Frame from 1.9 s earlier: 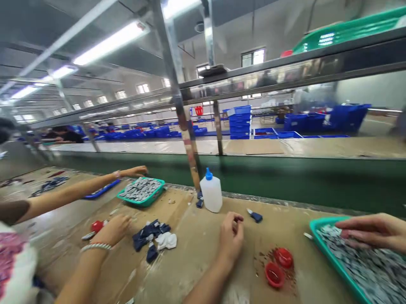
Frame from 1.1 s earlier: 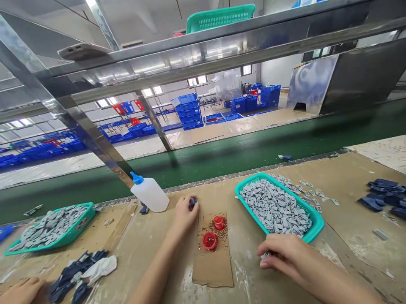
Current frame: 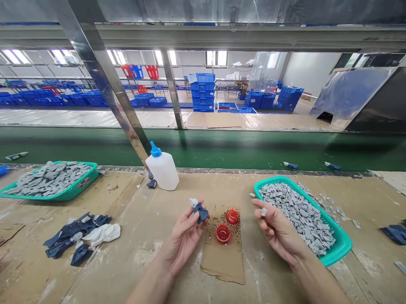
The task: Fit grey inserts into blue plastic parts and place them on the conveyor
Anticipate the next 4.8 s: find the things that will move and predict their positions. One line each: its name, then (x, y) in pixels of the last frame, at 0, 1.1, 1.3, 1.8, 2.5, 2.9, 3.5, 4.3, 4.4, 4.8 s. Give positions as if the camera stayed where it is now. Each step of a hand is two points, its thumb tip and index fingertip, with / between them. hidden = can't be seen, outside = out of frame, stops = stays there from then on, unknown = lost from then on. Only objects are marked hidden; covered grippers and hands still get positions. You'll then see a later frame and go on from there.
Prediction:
blue plastic part with grey tip: (200, 211) (204, 215) (205, 216) (218, 221) (221, 236) (231, 218) (213, 156) (198, 159) stops
blue plastic part with grey tip: (291, 165) (291, 165) (291, 165) (291, 165) (291, 165) (291, 165) (291, 165) (218, 178) (211, 193) (198, 201)
small grey insert: (263, 212) (238, 212) (239, 212) (229, 222) hidden hidden hidden hidden hidden hidden
small grey insert: hidden hidden hidden hidden hidden hidden hidden (257, 211) (250, 215) (242, 211)
left hand: (199, 214)/(199, 200) (205, 218)/(205, 208) (207, 218)/(205, 209) (222, 227)/(214, 220) (225, 241)/(226, 236) (235, 230)/(230, 202) (217, 160)/(216, 154) (233, 182)/(229, 171) (227, 196)/(220, 182) (213, 205)/(205, 193)
right hand: (264, 207)/(256, 202) (240, 211)/(241, 213) (242, 210)/(242, 213) (233, 222)/(234, 225) (230, 239)/(233, 234) (257, 220)/(250, 221) (286, 202)/(282, 203) (263, 212)/(255, 210) (254, 215)/(248, 217) (243, 210)/(243, 215)

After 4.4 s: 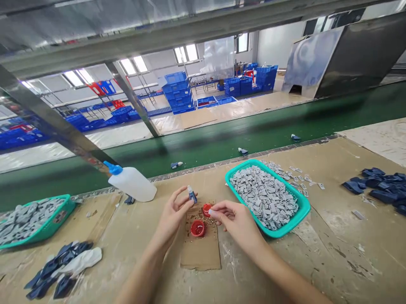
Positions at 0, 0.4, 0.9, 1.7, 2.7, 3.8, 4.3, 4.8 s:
blue plastic part with grey tip: (192, 195) (162, 207) (169, 210) (182, 221) (190, 157) (152, 171) stops
blue plastic part with grey tip: (243, 151) (243, 151) (243, 151) (243, 151) (243, 151) (179, 209) (186, 211) (186, 211)
left hand: (194, 198)/(189, 185) (179, 211)/(173, 201) (187, 214)/(181, 209) (200, 229)/(197, 223) (193, 158)/(190, 154) (179, 213)/(173, 207) (186, 215)/(180, 209) (188, 216)/(182, 209)
right hand: (213, 211)/(211, 213) (209, 207)/(212, 211) (207, 206)/(212, 211) (198, 221)/(208, 218) (257, 188)/(257, 188) (209, 207)/(211, 210) stops

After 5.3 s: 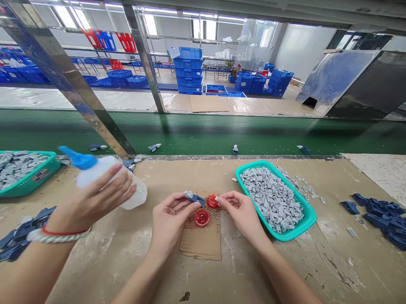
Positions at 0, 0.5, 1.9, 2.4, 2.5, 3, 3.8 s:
blue plastic part with grey tip: (195, 198) (202, 203) hidden (183, 145) stops
blue plastic part with grey tip: (235, 149) (235, 149) (235, 149) (218, 146) (219, 153) (195, 194) (202, 201)
small grey insert: (217, 198) (211, 206) hidden hidden hidden hidden hidden
left hand: (199, 204)/(191, 196) (206, 210)/(199, 201) (203, 143)/(199, 138) (209, 149)/(206, 145) (204, 157)/(202, 152) (193, 196)/(187, 185) (206, 206)/(201, 197)
right hand: (219, 197)/(219, 201) (213, 207)/(213, 208) (261, 193)/(261, 195) (265, 189)/(261, 191) (262, 188)/(256, 191) (224, 195)/(223, 200) (221, 196)/(220, 202)

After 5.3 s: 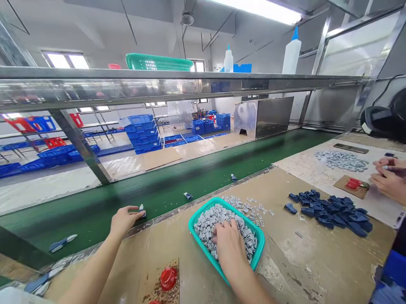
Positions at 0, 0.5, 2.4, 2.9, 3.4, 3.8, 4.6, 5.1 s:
blue plastic part with grey tip: (141, 210) (75, 242) (75, 242) (75, 242) (75, 242) hidden hidden hidden
blue plastic part with grey tip: (188, 196) (188, 196) hidden hidden hidden outside outside outside
small grey insert: hidden hidden hidden hidden (171, 264) (168, 275) (168, 284) (161, 286)
left hand: (146, 211)/(140, 211) (173, 195)/(171, 194) unknown
right hand: (220, 234)/(215, 236) (219, 233)/(216, 231) (229, 212)/(228, 209) (219, 202)/(221, 205) (167, 261)/(174, 259) (166, 279)/(172, 278) (166, 284)/(174, 285) (161, 285)/(169, 289)

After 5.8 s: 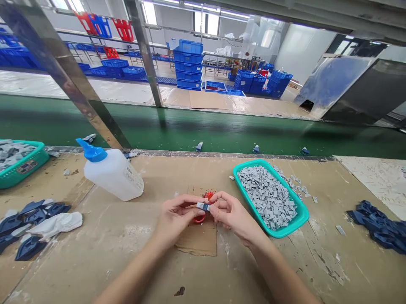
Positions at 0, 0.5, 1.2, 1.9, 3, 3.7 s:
blue plastic part with grey tip: (203, 206) (222, 191) (206, 143) (198, 144) stops
blue plastic part with grey tip: (199, 147) (199, 147) (199, 147) (194, 162) (199, 202) (191, 200)
small grey insert: hidden hidden hidden (222, 194) (221, 195) (214, 196)
left hand: (204, 210)/(205, 203) (223, 204)/(217, 184) (205, 146)/(206, 130) (193, 164)/(190, 153) (203, 208)/(196, 199) (199, 206)/(192, 198)
right hand: (209, 206)/(212, 205) (224, 195)/(222, 198) (250, 184)/(250, 187) (225, 194)/(220, 194) (224, 194)/(223, 197) (217, 194)/(218, 199)

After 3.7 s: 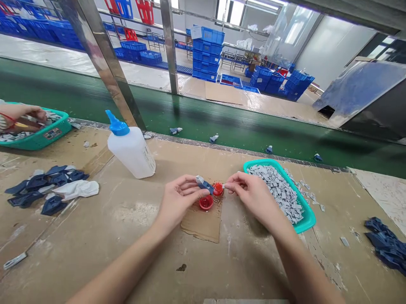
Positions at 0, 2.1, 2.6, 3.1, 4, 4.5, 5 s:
blue plastic part with grey tip: (205, 184) (198, 173) (192, 174) (189, 177) (181, 168) (188, 176) (188, 176)
blue plastic part with grey tip: (214, 139) (214, 139) (214, 139) (214, 139) (148, 122) (174, 182) (174, 182)
blue plastic part with grey tip: (318, 157) (318, 157) (269, 145) (246, 140) (178, 161) stops
left hand: (209, 192)/(202, 184) (204, 182)/(188, 171) (194, 182)/(184, 172) (194, 183)/(188, 176) (175, 179)/(182, 168) (289, 216)/(283, 195) outside
right hand: (228, 184)/(228, 189) (308, 191)/(299, 178) (259, 136)/(265, 127) (239, 137)/(240, 136) (153, 134)/(152, 131) (219, 135)/(218, 133) (278, 152)/(278, 151)

